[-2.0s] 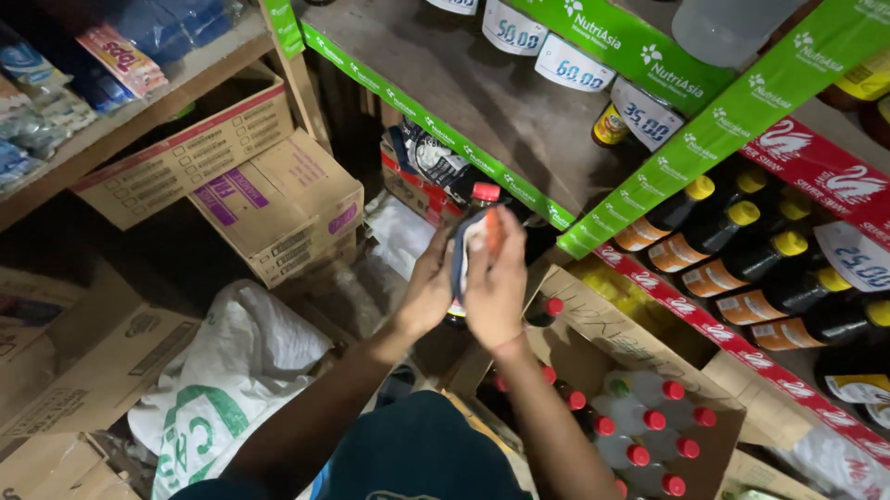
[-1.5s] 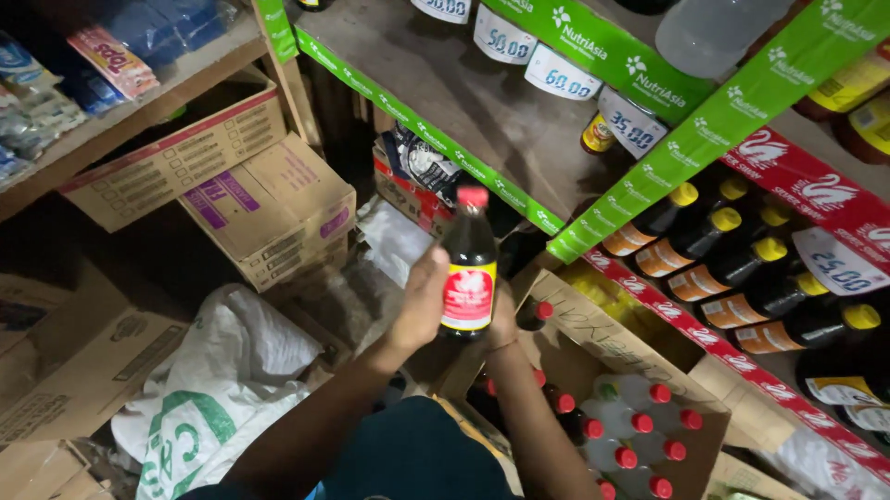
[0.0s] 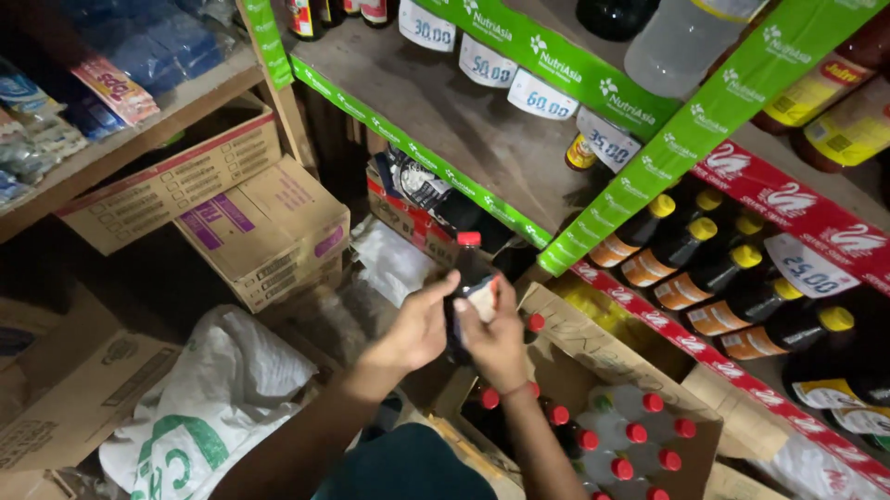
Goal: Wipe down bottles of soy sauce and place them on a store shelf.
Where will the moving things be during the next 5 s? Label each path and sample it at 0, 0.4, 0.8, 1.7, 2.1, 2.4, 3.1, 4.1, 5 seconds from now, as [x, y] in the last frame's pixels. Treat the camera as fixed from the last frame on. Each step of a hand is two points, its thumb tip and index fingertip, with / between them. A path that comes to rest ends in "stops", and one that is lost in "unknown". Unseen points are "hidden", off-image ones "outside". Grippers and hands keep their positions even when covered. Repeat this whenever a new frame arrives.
soy sauce bottle with red cap: [466, 294] [467, 286] [460, 274] [474, 292] [488, 325] [473, 317] [478, 331] [480, 343] [472, 262]
navy and orange wiping cloth: [477, 296] [488, 296] [468, 305] [484, 288] [514, 295] [505, 302] [507, 317] [517, 320] [471, 334]
left hand: [452, 275]/[474, 276] [467, 279]/[474, 260] [444, 252]/[469, 266] [470, 284]/[469, 254] [472, 324]/[460, 265] [450, 328]/[492, 307] [467, 359]/[494, 317] [484, 374]/[496, 300] [468, 267]/[451, 242]
right hand: [462, 304]/[488, 271] [481, 280]/[476, 261] [441, 354]/[447, 312] [474, 277]/[500, 244] [516, 259]/[498, 258] [504, 257]/[490, 248] [503, 265]/[500, 242] [514, 280]/[501, 267] [482, 308]/[507, 266]

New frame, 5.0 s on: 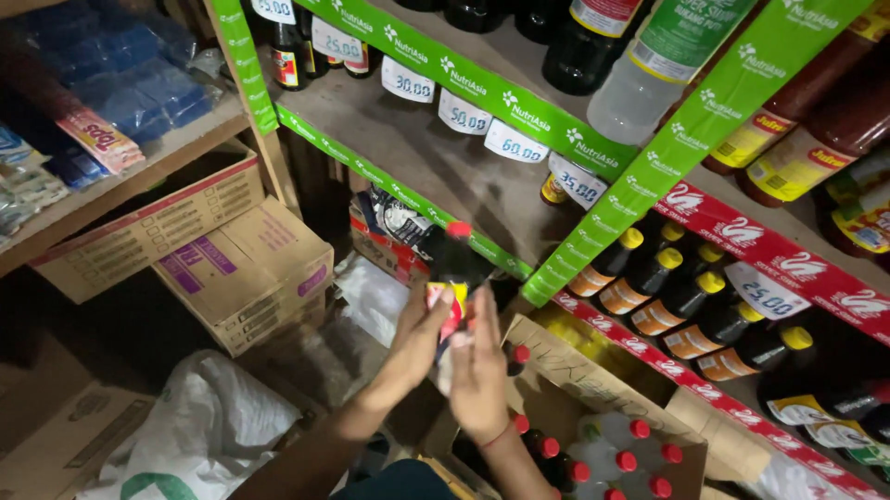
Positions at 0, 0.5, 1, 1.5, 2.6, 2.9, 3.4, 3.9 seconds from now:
soy sauce bottle with red cap: [451, 289] [430, 270] [465, 304] [464, 321] [459, 335] [462, 322] [432, 287] [455, 310]
navy and orange wiping cloth: [451, 358] [453, 373] [461, 382] [487, 288] [491, 306] [532, 291] [457, 358] [476, 363]
left hand: [446, 294]/[429, 270] [442, 287]/[416, 247] [474, 337]/[448, 276] [477, 353]/[457, 291] [466, 375]/[447, 305] [470, 357]/[453, 291] [452, 315]/[422, 262] [448, 304]/[461, 249]
right hand: [460, 332]/[483, 291] [490, 320]/[461, 316] [461, 342]/[460, 325] [485, 282]/[494, 261] [501, 301]/[484, 286] [534, 297]/[539, 293] [458, 332]/[475, 300] [504, 294]/[465, 286]

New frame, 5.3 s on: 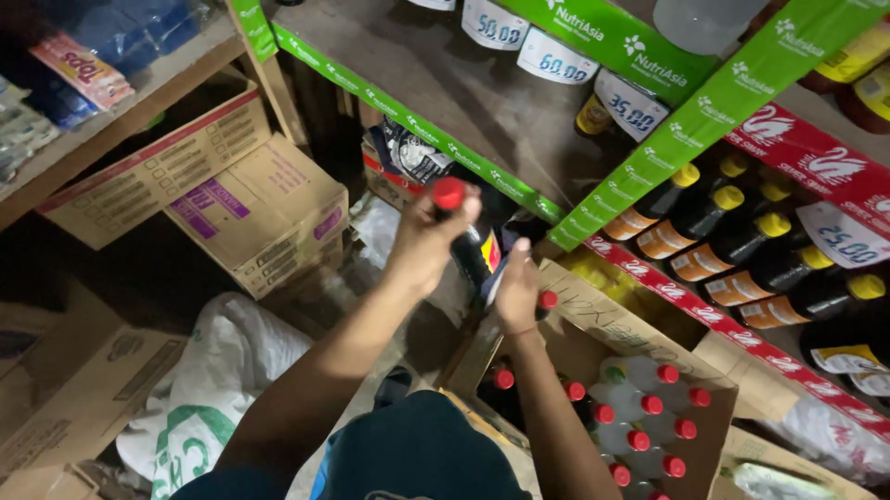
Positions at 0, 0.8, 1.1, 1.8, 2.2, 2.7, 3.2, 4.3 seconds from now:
soy sauce bottle with red cap: [471, 243] [521, 227] [598, 308] [608, 368] [597, 380] hidden hidden [588, 436]
soy sauce bottle with red cap: [542, 304] [542, 304] [542, 304] [542, 304] [542, 304] [542, 304] [543, 310] [438, 221]
navy and orange wiping cloth: [501, 275] [545, 310] [636, 338] hidden hidden hidden hidden [465, 208]
left hand: [478, 211]/[475, 198] [505, 189]/[509, 181] [620, 304]/[629, 268] [604, 373]/[607, 361] [593, 391]/[628, 369] [583, 365]/[601, 359] [538, 311]/[545, 307] [463, 184]/[459, 156]
right hand: [522, 244]/[498, 246] [595, 271]/[567, 255] [616, 314]/[625, 301] [615, 363]/[626, 357] [603, 377]/[618, 364] [599, 384]/[611, 373] [596, 379]/[615, 364] [464, 213]/[485, 167]

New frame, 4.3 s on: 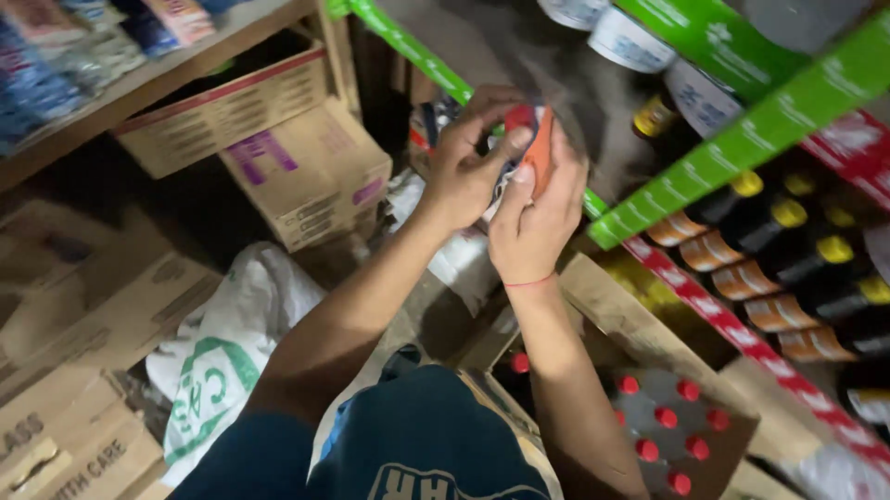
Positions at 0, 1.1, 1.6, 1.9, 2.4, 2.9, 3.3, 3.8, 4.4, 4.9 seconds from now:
soy sauce bottle with red cap: [506, 160] [510, 190] [519, 192] [546, 241] [480, 254] [495, 251] [535, 248] [526, 255] [515, 265] [492, 264]
navy and orange wiping cloth: [528, 160] [515, 215] [488, 269] [510, 260] [544, 246] [547, 193] [512, 190] [535, 217] [507, 221] [465, 230]
left hand: [529, 137]/[529, 112] [535, 163]/[542, 146] [523, 149]/[532, 132] [582, 268]/[564, 207] [501, 196]/[515, 186] [511, 190]/[519, 187] [506, 179]/[512, 166] [520, 254]/[555, 233] [522, 210]/[513, 190] [484, 213]/[498, 212]
right hand: [528, 163]/[555, 122] [555, 171]/[531, 165] [556, 220]/[529, 198] [543, 217]/[508, 197] [583, 211]/[548, 217] [543, 270]/[544, 240] [519, 277]/[527, 245] [502, 268]/[526, 227] [475, 279]/[523, 237] [468, 303]/[498, 254]

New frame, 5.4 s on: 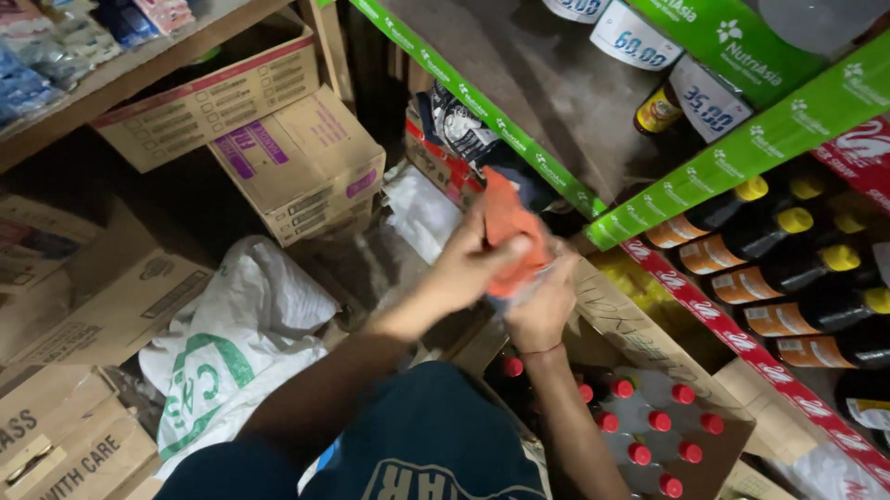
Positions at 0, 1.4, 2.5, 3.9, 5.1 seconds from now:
soy sauce bottle with red cap: [526, 275] [534, 262] [500, 258] [552, 243] [545, 224]
navy and orange wiping cloth: [510, 236] [500, 260] [476, 293] [524, 252] [487, 261]
left hand: [512, 233]/[515, 208] [505, 239]/[519, 238] [480, 261]/[489, 247] [538, 286]/[542, 223] [473, 212]/[490, 233]
right hand: [496, 266]/[547, 238] [523, 277]/[537, 251] [473, 276]/[517, 225] [547, 248]/[567, 205] [547, 226]/[580, 198]

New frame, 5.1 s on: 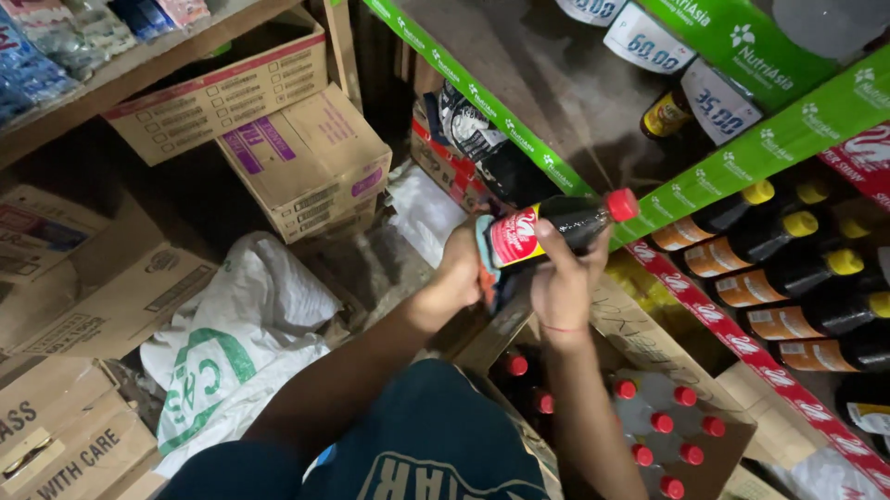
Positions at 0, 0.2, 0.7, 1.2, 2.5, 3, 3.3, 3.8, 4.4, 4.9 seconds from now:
soy sauce bottle with red cap: [549, 229] [548, 235] [566, 257] [585, 264] [612, 287] [602, 283] [604, 278] [543, 232] [558, 284] [502, 337]
navy and orange wiping cloth: [489, 264] [477, 272] [480, 240] [514, 268] [517, 324] [508, 327] [519, 313] [483, 293] [479, 279] [542, 263]
left hand: [477, 214]/[493, 236] [502, 231]/[526, 254] [473, 209]/[493, 238] [516, 225]/[524, 248] [527, 318]/[532, 271] [507, 279]/[525, 283] [527, 289]/[533, 266] [484, 284]/[481, 241] [483, 260]/[489, 243] [560, 260]/[547, 253]
right hand: [551, 231]/[585, 204] [564, 243]/[575, 186] [623, 244]/[592, 213] [619, 275]/[607, 226] [698, 293]/[660, 250] [670, 296]/[629, 243] [669, 290]/[626, 241] [550, 238]/[556, 210] [561, 293]/[552, 257] [509, 339]/[487, 293]

